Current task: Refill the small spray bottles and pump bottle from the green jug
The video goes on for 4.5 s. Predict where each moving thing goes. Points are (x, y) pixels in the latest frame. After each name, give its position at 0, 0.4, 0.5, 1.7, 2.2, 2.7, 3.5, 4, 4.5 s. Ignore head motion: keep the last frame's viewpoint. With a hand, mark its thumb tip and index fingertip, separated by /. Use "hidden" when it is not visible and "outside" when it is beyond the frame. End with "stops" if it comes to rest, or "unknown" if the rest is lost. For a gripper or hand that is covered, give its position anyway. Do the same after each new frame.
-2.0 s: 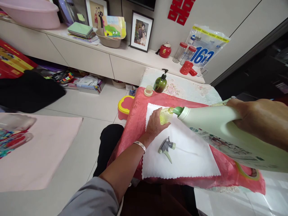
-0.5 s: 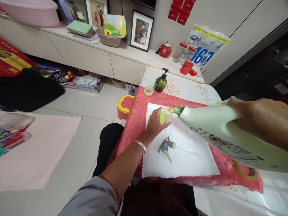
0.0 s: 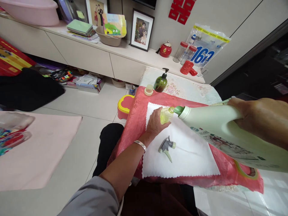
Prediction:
large pale green detergent jug: (230, 135) (229, 134) (229, 134) hidden hidden (228, 134) (227, 132) (224, 133) (216, 136)

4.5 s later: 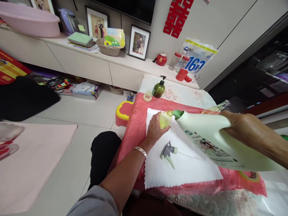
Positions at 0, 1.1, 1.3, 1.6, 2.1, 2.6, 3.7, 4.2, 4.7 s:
large pale green detergent jug: (216, 138) (204, 124) (207, 127) (211, 128) stops
small clear yellow spray bottle: (165, 120) (162, 120) (162, 120) (161, 119) (160, 122) (159, 134) (161, 140) hidden hidden
grey and green trigger spray head: (168, 150) (168, 150) (168, 150) (168, 150) (168, 150) (175, 156) (201, 133) (173, 135) (170, 131)
left hand: (169, 127)/(161, 112) (167, 127)/(160, 114) (166, 127)/(160, 114) (166, 127)/(159, 113) (166, 128)/(158, 115) (166, 142)/(155, 126) (165, 148)/(158, 129) unknown
right hand: (224, 127)/(222, 121) (213, 130)/(213, 128) (210, 134)/(212, 131) (214, 154)/(214, 148) (175, 156)/(171, 146) (181, 157)/(178, 152) (191, 135)/(191, 128) (173, 140)/(170, 132) (172, 138)/(168, 131)

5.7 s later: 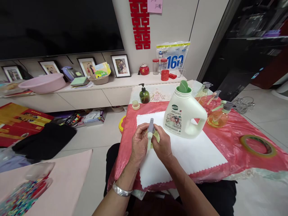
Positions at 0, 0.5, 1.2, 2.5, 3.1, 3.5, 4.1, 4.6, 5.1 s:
left hand: (152, 132)/(150, 125) (151, 132)/(150, 127) (150, 132)/(149, 128) (153, 134)/(148, 129) (149, 133)/(147, 129) (152, 135)/(147, 128) (151, 134)/(148, 128) (147, 134)/(147, 131) (149, 133)/(147, 131)
right hand: (152, 134)/(149, 125) (153, 132)/(148, 125) (152, 133)/(152, 128) (151, 136)/(152, 129) (152, 135)/(150, 128) (151, 136)/(153, 130) (153, 133)/(149, 130) (150, 135)/(149, 137) (152, 135)/(151, 130)

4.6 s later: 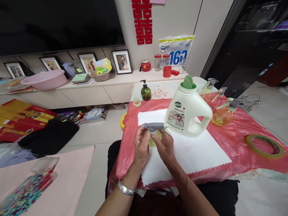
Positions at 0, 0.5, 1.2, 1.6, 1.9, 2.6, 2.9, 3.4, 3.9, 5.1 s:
left hand: (149, 132)/(149, 128) (151, 131)/(149, 129) (152, 132)/(151, 128) (152, 133)/(151, 128) (154, 133)/(151, 127) (154, 133)/(150, 127) (153, 132)/(150, 129) (150, 131)/(150, 129) (151, 133)/(150, 129) (147, 137)/(149, 130)
right hand: (152, 134)/(151, 135) (153, 134)/(152, 128) (155, 134)/(152, 126) (153, 135)/(154, 128) stops

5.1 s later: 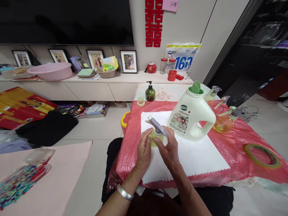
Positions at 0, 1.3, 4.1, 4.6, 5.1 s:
small clear yellow spray bottle: (156, 139) (213, 152) hidden hidden (235, 142)
grey and green trigger spray head: (158, 126) (235, 133) hidden hidden (258, 130)
dark green pump bottle: (150, 95) (150, 95) (151, 95) (153, 122) (159, 142)
black pump head: (150, 83) hidden (149, 83) (152, 101) (160, 132)
left hand: (150, 137)/(152, 130) (152, 140)/(150, 135) (152, 88)/(150, 88) (153, 112)/(151, 112) (159, 141)/(158, 135)
right hand: (155, 137)/(158, 129) (240, 135)/(237, 133) unknown

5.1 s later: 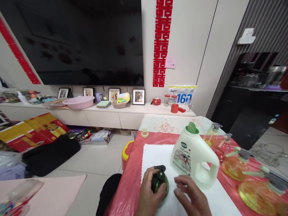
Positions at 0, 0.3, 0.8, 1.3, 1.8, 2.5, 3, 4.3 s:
black pump head: (160, 172) (159, 174) (162, 175) (164, 175) (164, 174) (162, 173) (162, 175) (156, 158)
left hand: (162, 184)/(160, 175) (164, 190)/(158, 174) (169, 195)/(160, 173) (169, 197)/(157, 173) (169, 198)/(158, 173) (169, 197)/(158, 174) (169, 197)/(158, 174) (168, 199)/(154, 172)
right hand: (177, 189)/(176, 183) (160, 181)/(161, 176) (162, 182)/(161, 165) (162, 182)/(164, 163) (162, 182)/(167, 161) (162, 185)/(165, 162) (161, 183)/(164, 162) (155, 160)/(158, 157)

